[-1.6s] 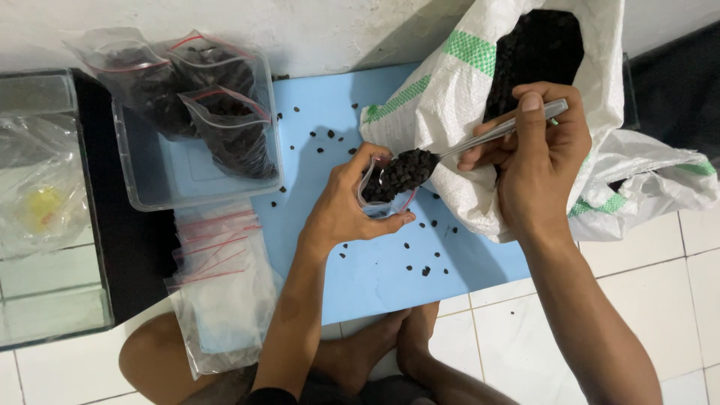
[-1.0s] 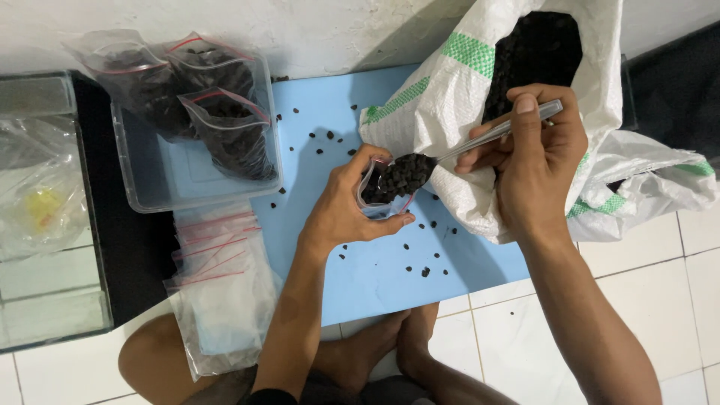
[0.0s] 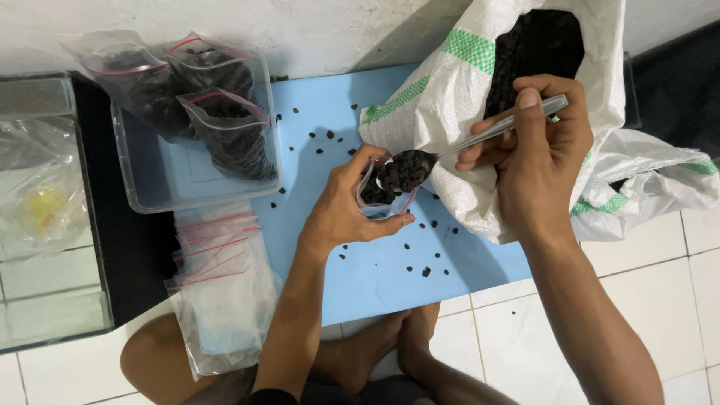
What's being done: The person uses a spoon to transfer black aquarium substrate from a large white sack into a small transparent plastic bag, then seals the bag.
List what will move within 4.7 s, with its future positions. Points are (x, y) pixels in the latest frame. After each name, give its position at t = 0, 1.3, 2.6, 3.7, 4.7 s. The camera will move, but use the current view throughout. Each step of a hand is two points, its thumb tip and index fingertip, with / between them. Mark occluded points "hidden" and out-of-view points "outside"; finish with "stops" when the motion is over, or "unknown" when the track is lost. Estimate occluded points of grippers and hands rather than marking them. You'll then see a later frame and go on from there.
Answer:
metal spoon: (471, 141) (473, 137) (603, 94) (575, 130) (603, 107)
right hand: (529, 90)/(522, 89) (533, 85)/(523, 87) outside/(664, 89) (636, 72)/(612, 89) (714, 67)/(691, 50)

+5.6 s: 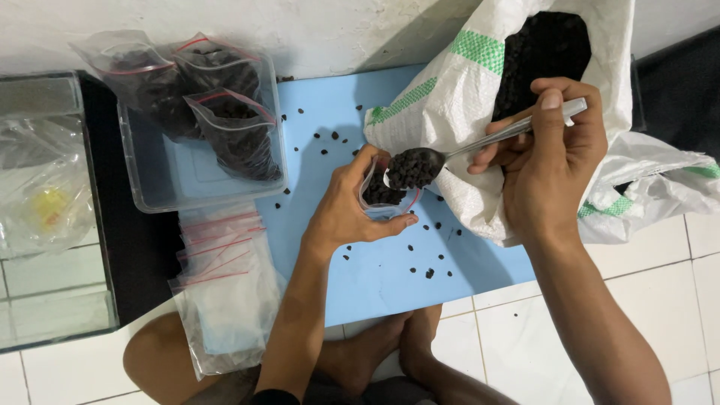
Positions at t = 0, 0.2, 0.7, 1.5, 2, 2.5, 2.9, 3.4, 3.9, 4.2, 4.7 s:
metal spoon: (481, 143) (479, 144) (475, 144) (477, 144) (477, 143) (478, 142) (477, 141) (480, 142) (612, 85) (604, 72) (585, 113)
right hand: (557, 90)/(538, 91) (547, 93)/(532, 94) (541, 91)/(525, 94) (544, 93)/(531, 93) (540, 92)/(530, 94) (542, 92)/(529, 95) (540, 91)/(525, 93) (550, 99)/(529, 96) outside/(704, 71) (694, 71)/(654, 67) (666, 75)/(615, 94)

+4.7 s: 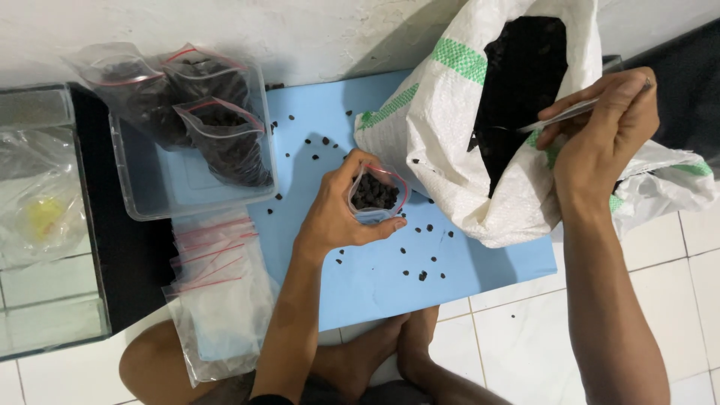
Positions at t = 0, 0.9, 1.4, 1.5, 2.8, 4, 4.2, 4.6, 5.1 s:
metal spoon: (566, 115) (591, 109) (503, 131) (490, 134) (462, 142) stops
right hand: (640, 76)/(594, 95) (693, 61)/(658, 66) (586, 78)/(565, 85) (572, 83)/(546, 90) (529, 94)/(515, 105) (529, 99)/(516, 105) (535, 101)/(518, 106) (537, 99)/(520, 105) (541, 98)/(524, 106)

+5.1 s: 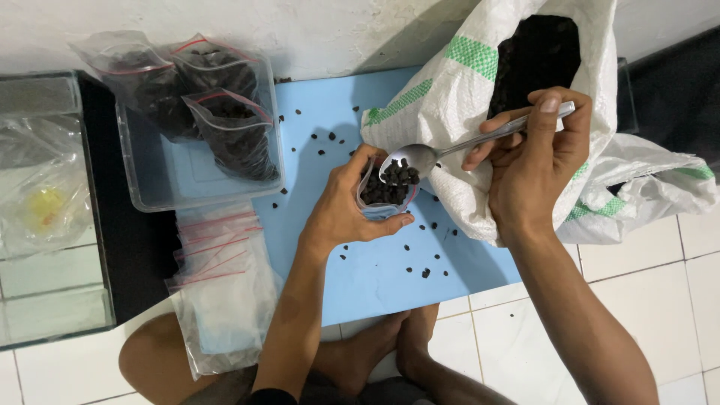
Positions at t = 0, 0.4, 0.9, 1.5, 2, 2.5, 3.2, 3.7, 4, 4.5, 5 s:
metal spoon: (476, 139) (482, 144) (501, 138) (549, 153) (500, 140) stops
small clear zip bag of black substrate: (386, 191) (386, 191) (383, 192) (382, 198) (380, 199) (372, 202) (374, 195) (377, 198) (380, 198) stops
stack of empty clear zip bags: (224, 287) (224, 287) (224, 287) (224, 287) (224, 287) (224, 287) (224, 287) (216, 302) (216, 299) (215, 284) (212, 294)
left hand: (411, 221)/(388, 166) (410, 222)/(390, 168) (363, 197)/(391, 172) (371, 179)/(384, 174) (370, 171)/(377, 170) (359, 166)/(370, 164) (350, 160)/(363, 166) (352, 162)/(364, 171) (356, 159)/(373, 169) (357, 156)/(372, 165) (360, 154)/(375, 163)
right hand: (554, 96)/(536, 104) (569, 112)/(551, 112) (596, 107)/(576, 109) (611, 119)/(619, 145) (547, 178)/(554, 150) (391, 220)/(395, 218) (395, 232)/(402, 233) (304, 298)/(304, 299) (306, 298)/(301, 292) (297, 257)/(305, 257) (293, 299)/(292, 294)

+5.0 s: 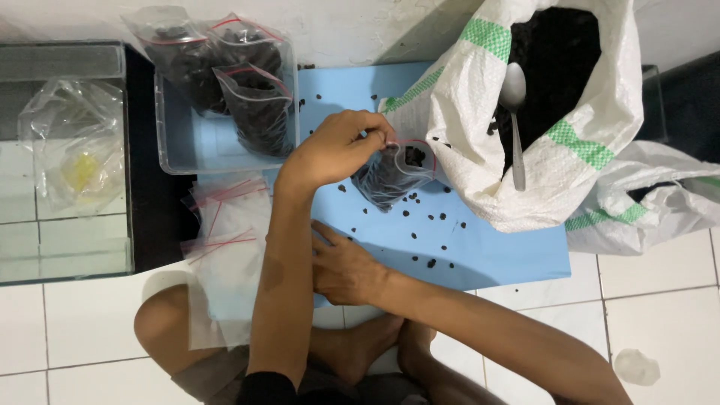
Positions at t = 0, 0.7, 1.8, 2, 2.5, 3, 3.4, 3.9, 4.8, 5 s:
metal spoon: (515, 124) (515, 124) (515, 124) (515, 124) (515, 124) (515, 124) (522, 124) (606, 76) (584, 96) (606, 96)
small clear zip bag of black substrate: (396, 173) (395, 176) (383, 181) (385, 178) (379, 192) (383, 189) (384, 198) (383, 204) (385, 202) (390, 197)
left hand: (378, 130)/(392, 143) (387, 147)/(390, 152) (354, 168)/(356, 170) (351, 161)/(358, 166) (346, 179)/(350, 183) (403, 225)/(361, 161) (407, 208)/(360, 163) (412, 211)/(365, 176) (407, 212)/(372, 171) (403, 215)/(372, 168)
right hand: (303, 269)/(302, 266) (420, 189)/(433, 172) (431, 182)/(418, 181) (438, 181)/(427, 182) (426, 198)/(423, 205) (432, 207)/(424, 186) (523, 149)/(534, 156) (637, 53)/(649, 72) (609, 78)/(640, 60) (647, 79)/(688, 61)

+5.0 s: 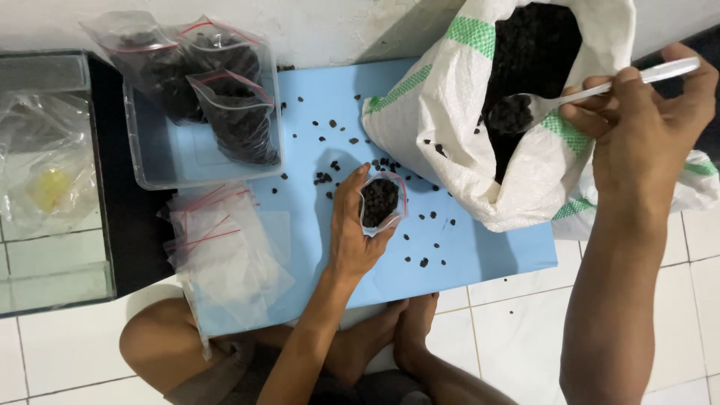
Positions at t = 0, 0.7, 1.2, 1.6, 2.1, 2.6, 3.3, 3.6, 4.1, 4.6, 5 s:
metal spoon: (591, 92) (604, 85) (587, 95) (473, 141) (463, 145) (465, 147) (463, 148) (464, 150) (460, 157) (470, 164) (610, 84)
left hand: (395, 220)/(362, 174) (409, 218)/(377, 178) (402, 215)/(360, 176) (390, 214)/(352, 175) (391, 213)/(354, 176) (394, 214)/(356, 178) (394, 216)/(354, 177) (397, 215)/(355, 178) (386, 226)/(351, 173) (388, 213)/(349, 182) (392, 208)/(353, 177)
right hand: (630, 75)/(668, 56) (652, 70)/(690, 46) (628, 69)/(671, 43) (498, 114)/(525, 86) (483, 123)/(513, 95) (488, 123)/(515, 99) (485, 124)/(515, 103) (484, 128)/(516, 108) (478, 140)/(515, 123) (487, 160)/(530, 148) (642, 73)/(670, 73)

